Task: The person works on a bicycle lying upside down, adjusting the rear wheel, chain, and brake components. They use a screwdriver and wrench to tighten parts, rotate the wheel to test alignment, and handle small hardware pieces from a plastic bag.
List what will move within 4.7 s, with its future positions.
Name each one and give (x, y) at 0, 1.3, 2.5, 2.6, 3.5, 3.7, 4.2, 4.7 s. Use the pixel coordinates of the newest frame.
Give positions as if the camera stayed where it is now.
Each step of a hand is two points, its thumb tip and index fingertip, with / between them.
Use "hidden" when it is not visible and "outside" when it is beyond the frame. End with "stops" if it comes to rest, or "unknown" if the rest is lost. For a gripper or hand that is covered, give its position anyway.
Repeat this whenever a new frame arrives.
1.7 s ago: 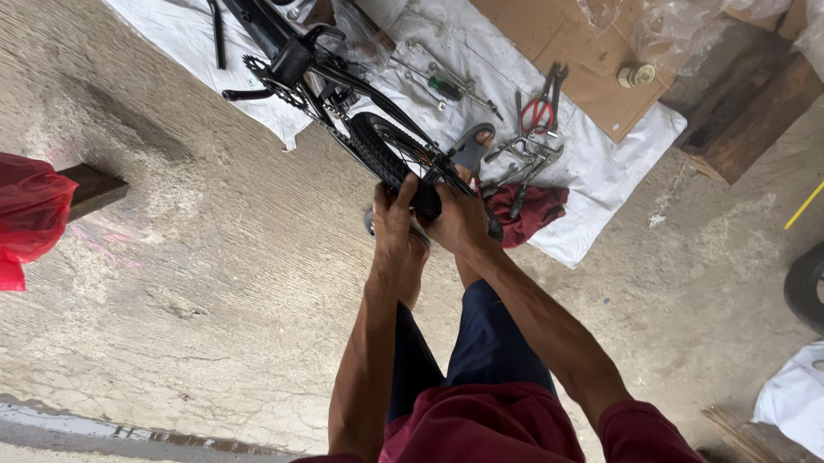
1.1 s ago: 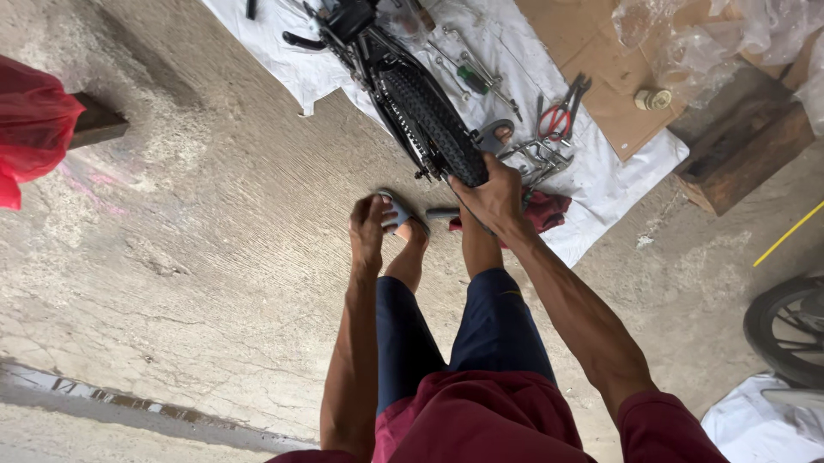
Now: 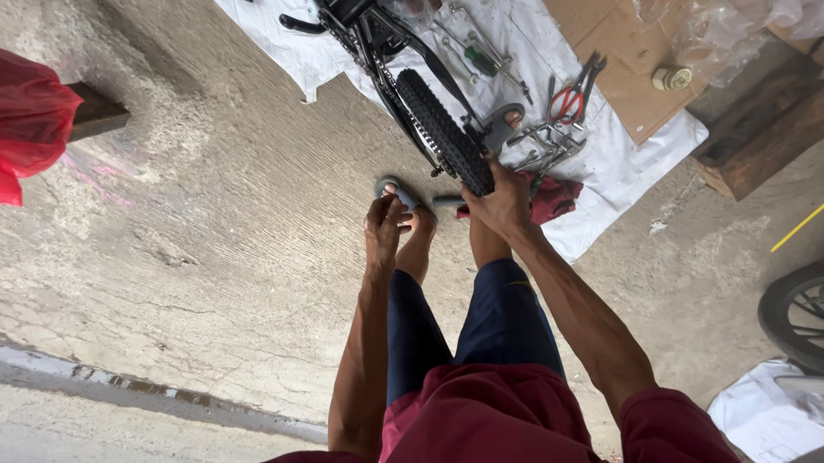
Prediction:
left hand: (397, 197)/(398, 194) (418, 152)/(447, 176) (417, 149)/(437, 160) (418, 148)/(431, 153) (434, 160)/(441, 161) (431, 160)/(440, 160) (417, 146)/(427, 151) (374, 121)/(373, 108)
right hand: (464, 183)/(478, 162) (463, 191)/(477, 171) (459, 190)/(479, 170) (457, 191)/(475, 177) (456, 188)/(475, 165) (454, 186)/(476, 162) (449, 175)/(470, 151) (436, 173)/(457, 145)

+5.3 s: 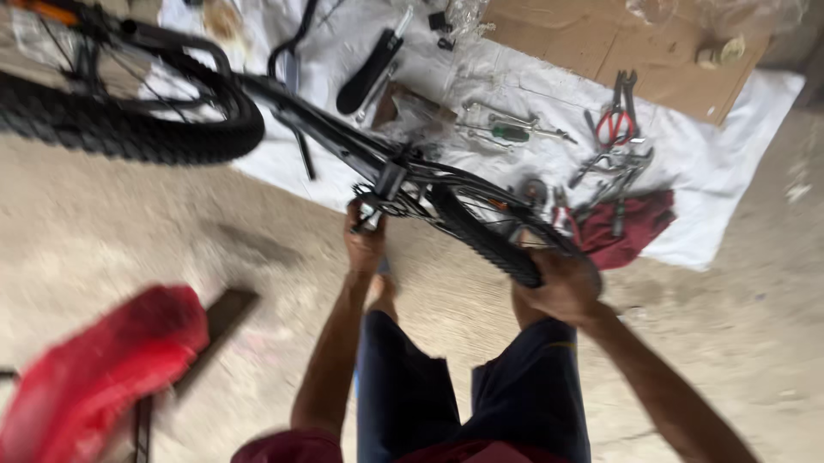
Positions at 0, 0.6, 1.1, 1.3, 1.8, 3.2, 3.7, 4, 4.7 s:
bicycle chain: (418, 216) (410, 226) (399, 227) (391, 219) (383, 226) (444, 198) (449, 199) (450, 203) (433, 237)
left hand: (383, 209)/(367, 195) (320, 173)/(324, 168) (329, 152)/(347, 151) (336, 163)/(353, 161) (358, 170)/(355, 162) (368, 150)/(361, 136) (369, 150)/(361, 138) (375, 150)/(366, 138) (368, 233)/(362, 229)
right hand: (512, 277)/(525, 258) (520, 258)/(540, 235) (404, 208)/(419, 200) (409, 192)/(416, 181) (391, 193)/(396, 192) (415, 183)/(408, 173) (416, 181)/(412, 174) (425, 185)/(417, 178) (547, 276)/(577, 279)

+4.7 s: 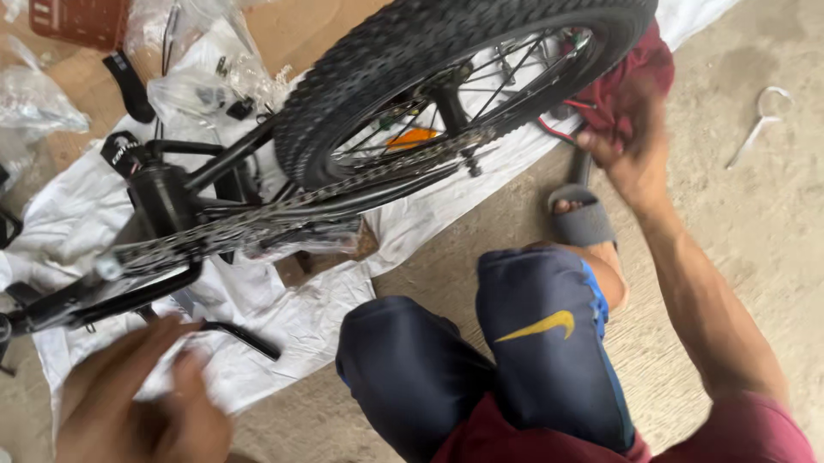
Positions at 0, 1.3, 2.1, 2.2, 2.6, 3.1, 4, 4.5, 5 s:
small black axle nut: hidden hidden (420, 104) (423, 93) (420, 92) (421, 77) (421, 85) (397, 36) hidden
left hand: (183, 301)/(151, 299) (430, 214)/(417, 207) (470, 312)/(454, 314) (469, 305)/(453, 307) (480, 269)/(464, 271) (445, 215)/(471, 206) (462, 293)/(465, 281) (455, 305)/(465, 286) (499, 255)/(503, 250)
right hand: (590, 143)/(624, 99) (587, 111)/(597, 78) (418, 97)/(409, 108) (431, 89)/(410, 96) (425, 80)/(392, 90) (426, 74)/(394, 83) (430, 82)/(408, 96) (412, 41)/(402, 41) (613, 111)/(596, 82)

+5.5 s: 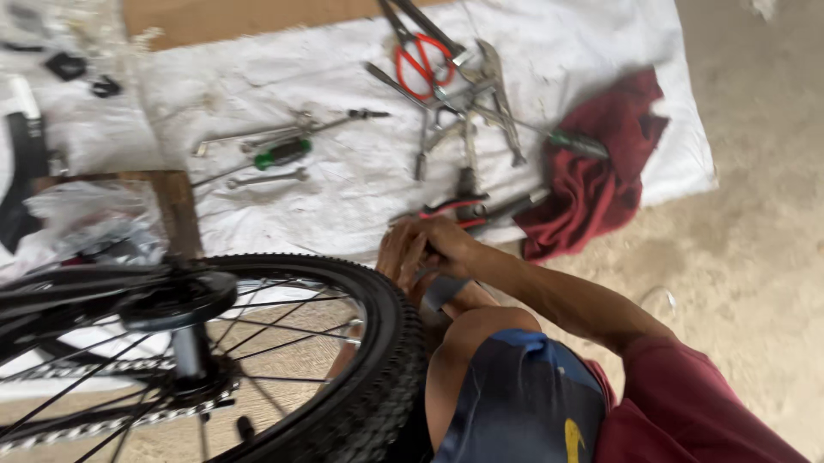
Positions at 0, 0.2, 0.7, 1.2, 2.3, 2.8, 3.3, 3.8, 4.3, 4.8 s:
small brass clamp bracket: hidden hidden hidden hidden hidden outside (91, 37) (101, 114) (117, 236) (121, 230)
left hand: (432, 249)/(438, 238) (374, 285)/(376, 272) (329, 364)/(318, 349) (334, 416)/(310, 394) (312, 277)/(262, 311) (220, 291)/(219, 326) (173, 296)/(176, 337) (50, 279)/outside (87, 266)/(104, 279) (81, 262)/(108, 270)
right hand: (406, 216)/(403, 234) (344, 134)/(337, 131) (208, 211)/(179, 230) (330, 265)/(321, 251) (215, 241)/(237, 233) outside (103, 3)/(91, 9) outside (70, 259)/(58, 261) (75, 238)/(87, 244)

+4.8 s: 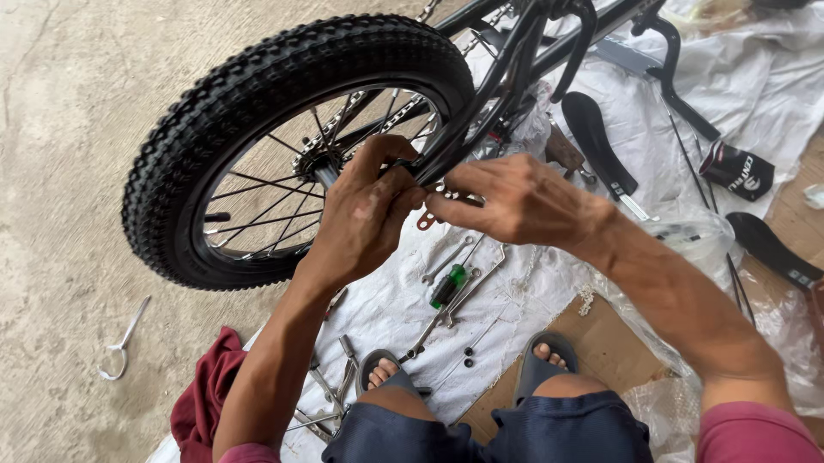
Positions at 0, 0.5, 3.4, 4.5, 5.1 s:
small brass clamp bracket: (429, 215) (422, 204) hidden (435, 180) (406, 162)
left hand: (421, 192)/(412, 191) (423, 191)/(407, 196) (345, 188)/(340, 176) (405, 181)/(406, 142) (410, 176)/(396, 134)
right hand: (452, 192)/(438, 196) (423, 204)/(438, 190) (663, 381)/(669, 373) (449, 196)/(441, 190) (425, 172)/(415, 161)

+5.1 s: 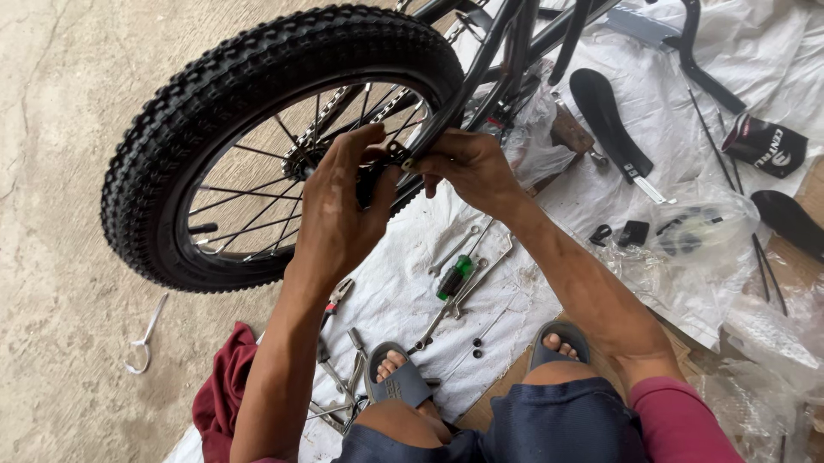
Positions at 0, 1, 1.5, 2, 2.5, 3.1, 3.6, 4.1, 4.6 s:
small brass clamp bracket: (399, 156) (320, 157) (323, 163) (343, 167) hidden hidden hidden (394, 176) (393, 175)
small metal bolt: hidden hidden hidden (633, 249) (569, 216) (396, 128) (405, 142) (439, 156) (463, 166)
left hand: (401, 171)/(384, 128) (304, 165)/(301, 171) (301, 179)/(306, 182) (323, 180)/(320, 177) (368, 174)/(350, 148) (430, 165)/(378, 132) (433, 169)/(397, 155) (420, 175)/(402, 155) (411, 172)/(398, 151)
right hand: (422, 165)/(411, 153) (609, 272)/(616, 251) (625, 258)/(627, 254) (636, 247)/(633, 254) (652, 229)/(639, 236) (403, 115)/(398, 121) (408, 133)/(408, 136) (513, 157)/(513, 175) (482, 184)/(469, 179)

